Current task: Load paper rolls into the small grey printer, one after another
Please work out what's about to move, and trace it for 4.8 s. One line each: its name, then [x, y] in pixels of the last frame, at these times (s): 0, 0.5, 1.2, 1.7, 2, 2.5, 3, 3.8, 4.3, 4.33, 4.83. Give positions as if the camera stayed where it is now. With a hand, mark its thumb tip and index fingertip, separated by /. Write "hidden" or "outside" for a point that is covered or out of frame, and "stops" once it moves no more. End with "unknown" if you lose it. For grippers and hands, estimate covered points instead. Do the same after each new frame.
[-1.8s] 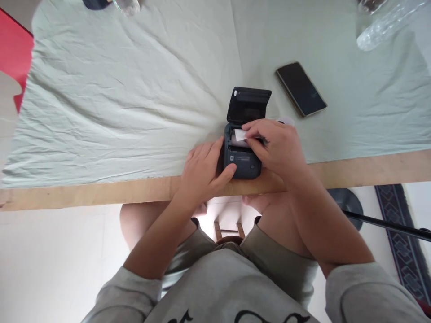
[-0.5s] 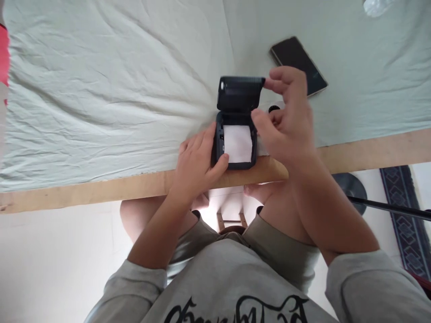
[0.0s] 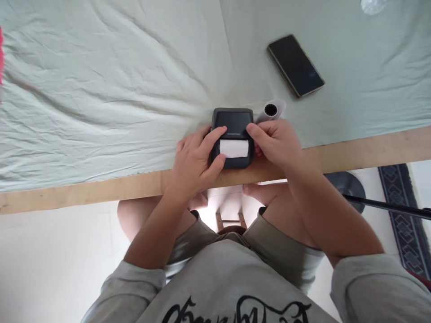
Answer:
white paper roll with narrow core: [234, 148] [234, 148] [234, 148] [234, 148] [234, 148] [234, 148] [232, 133] [347, 95] [310, 105] [306, 105] [306, 104]
left hand: [220, 155]/[222, 129] [219, 154]/[224, 132] [232, 171]/[215, 128] [234, 171]/[214, 128] [232, 170]/[215, 129] [227, 161]/[212, 128] [228, 162]/[210, 129] [227, 160]/[212, 128] stops
right hand: [242, 126]/[259, 149] [238, 131]/[259, 148] [242, 137]/[261, 149] [242, 143]/[260, 149] [242, 144]/[261, 150] [251, 114]/[264, 118] [236, 130]/[231, 122] [355, 72]/[314, 85] [287, 111]/[302, 107] [285, 114]/[301, 107] [277, 119]/[285, 104]

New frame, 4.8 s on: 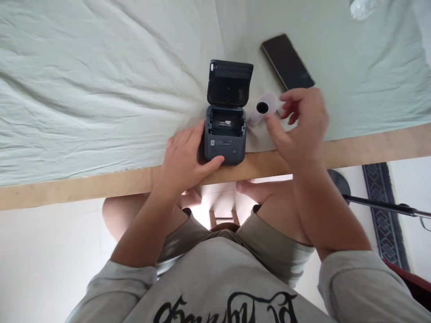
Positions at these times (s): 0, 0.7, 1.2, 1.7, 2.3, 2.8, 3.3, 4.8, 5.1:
white paper roll with wide black core: [260, 110] [255, 116] [254, 116] [265, 108] [233, 109] [225, 116] [224, 128] [226, 144] [226, 144]
left hand: [217, 155]/[205, 122] [219, 155]/[205, 123] [219, 155]/[205, 123] [219, 156]/[205, 123] [221, 157]/[207, 124] [222, 157]/[207, 125] [219, 152]/[208, 125] [208, 141]/[207, 117] [214, 141]/[218, 121]
right hand: [268, 116]/[277, 101] [255, 128]/[249, 111] [252, 127]/[246, 107] [258, 120]/[269, 86] [230, 122]/[231, 94] [223, 124]/[230, 121] [234, 138]/[234, 139] [234, 122]/[235, 106] [232, 125]/[232, 110]

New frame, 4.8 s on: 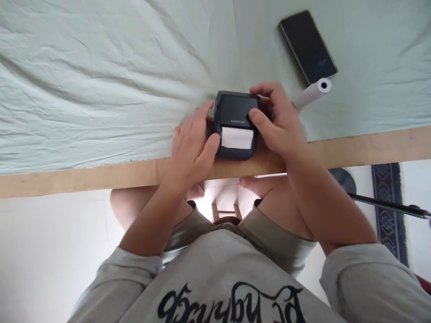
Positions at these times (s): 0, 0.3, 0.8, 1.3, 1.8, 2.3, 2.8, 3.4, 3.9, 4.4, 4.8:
white paper roll with wide black core: [237, 137] [237, 137] [237, 137] [237, 137] [237, 137] [237, 137] [237, 137] [236, 118] [237, 122] [238, 118] [309, 78]
left hand: [217, 133]/[217, 106] [224, 133]/[228, 111] [230, 136]/[218, 108] [231, 161]/[220, 115] [236, 162]/[219, 112] [234, 162]/[219, 117] [229, 144]/[220, 116] [228, 144]/[220, 115] [218, 139]/[220, 117] [212, 140]/[217, 116] [212, 139]/[217, 115]
right hand: [247, 112]/[248, 95] [243, 115]/[244, 99] [249, 114]/[244, 99] [259, 126]/[249, 96] [261, 124]/[253, 95] [255, 120]/[253, 95] [250, 122]/[256, 93] [246, 107]/[251, 104] [242, 122]/[244, 113] [249, 124]/[258, 95] [314, 80]/[295, 86]

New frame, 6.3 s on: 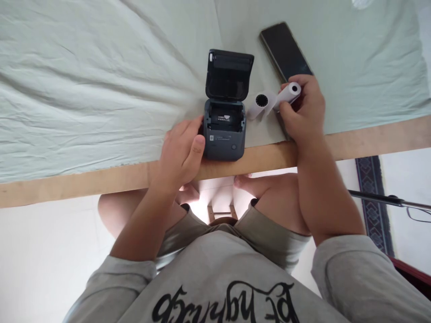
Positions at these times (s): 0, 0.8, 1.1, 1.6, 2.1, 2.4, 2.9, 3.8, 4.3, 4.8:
white paper roll with narrow core: [286, 96] [225, 103] [225, 111] [221, 126] [226, 139] stops
left hand: [204, 137]/[208, 118] [215, 139]/[207, 118] [213, 139]/[206, 119] [211, 135]/[207, 121] [214, 143]/[207, 121] [215, 143]/[208, 121] [215, 137]/[207, 122] [219, 147]/[207, 115] [225, 165]/[206, 117] [226, 158]/[208, 118]
right hand: [279, 104]/[287, 81] [227, 115]/[225, 108] [228, 117]/[223, 117] [224, 140]/[224, 148] [254, 101]/[255, 73] [249, 96]/[265, 58] [235, 113]/[251, 145] [249, 97]/[250, 144] [253, 88]/[250, 137] [230, 125]/[251, 140]

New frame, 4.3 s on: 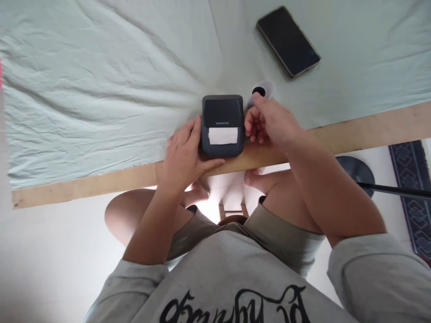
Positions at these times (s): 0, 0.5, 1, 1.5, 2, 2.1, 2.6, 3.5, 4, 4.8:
small grey printer with hinged lid: [223, 126] [223, 125] [222, 125] [220, 125] [222, 123] [219, 125] [218, 124] [217, 120] [217, 118] [221, 124]
white paper roll with narrow core: [223, 135] [223, 135] [223, 135] [223, 135] [224, 118] [221, 122] [219, 112] [287, 90] [285, 85] [285, 85]
white paper roll with wide black core: [258, 95] [258, 95] [258, 95] [258, 95] [258, 95] [258, 95] [258, 95] [258, 95] [258, 95] [265, 88]
left hand: [227, 162]/[204, 116] [226, 155]/[207, 116] [212, 145]/[202, 116] [209, 127]/[204, 126] [206, 124]/[202, 127] [199, 114]/[197, 129] unknown
right hand: [245, 81]/[248, 131] [228, 121]/[250, 135] [230, 128]/[251, 125] [236, 99]/[240, 101] [230, 115]/[228, 115] [230, 121]/[226, 116] [223, 117]/[227, 109] [273, 100]/[279, 88] [277, 96]/[287, 57] [246, 96]/[260, 80]

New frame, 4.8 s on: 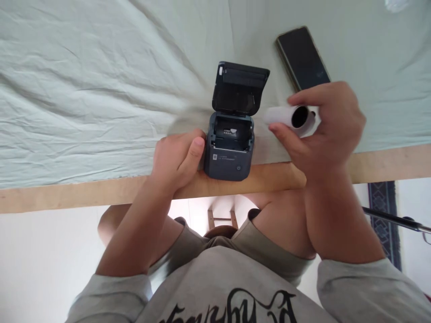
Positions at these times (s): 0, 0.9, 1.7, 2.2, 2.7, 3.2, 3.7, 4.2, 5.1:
white paper roll with wide black core: [288, 119] [245, 123] [242, 127] [234, 128] [227, 142] [230, 148] stops
left hand: [203, 138]/[202, 153] [212, 144]/[199, 153] [219, 155]/[197, 164] [216, 152]/[199, 163] [209, 148]/[205, 132] [220, 159]/[215, 123] [222, 159]/[207, 110] [220, 161]/[225, 136] [228, 180]/[209, 131]
right hand: [267, 125]/[282, 108] [241, 132]/[236, 113] [235, 135]/[241, 127] [232, 134]/[234, 133] [230, 155]/[232, 160] [245, 152]/[243, 144] [274, 122]/[270, 92] [236, 140]/[234, 122] [235, 143]/[233, 122]

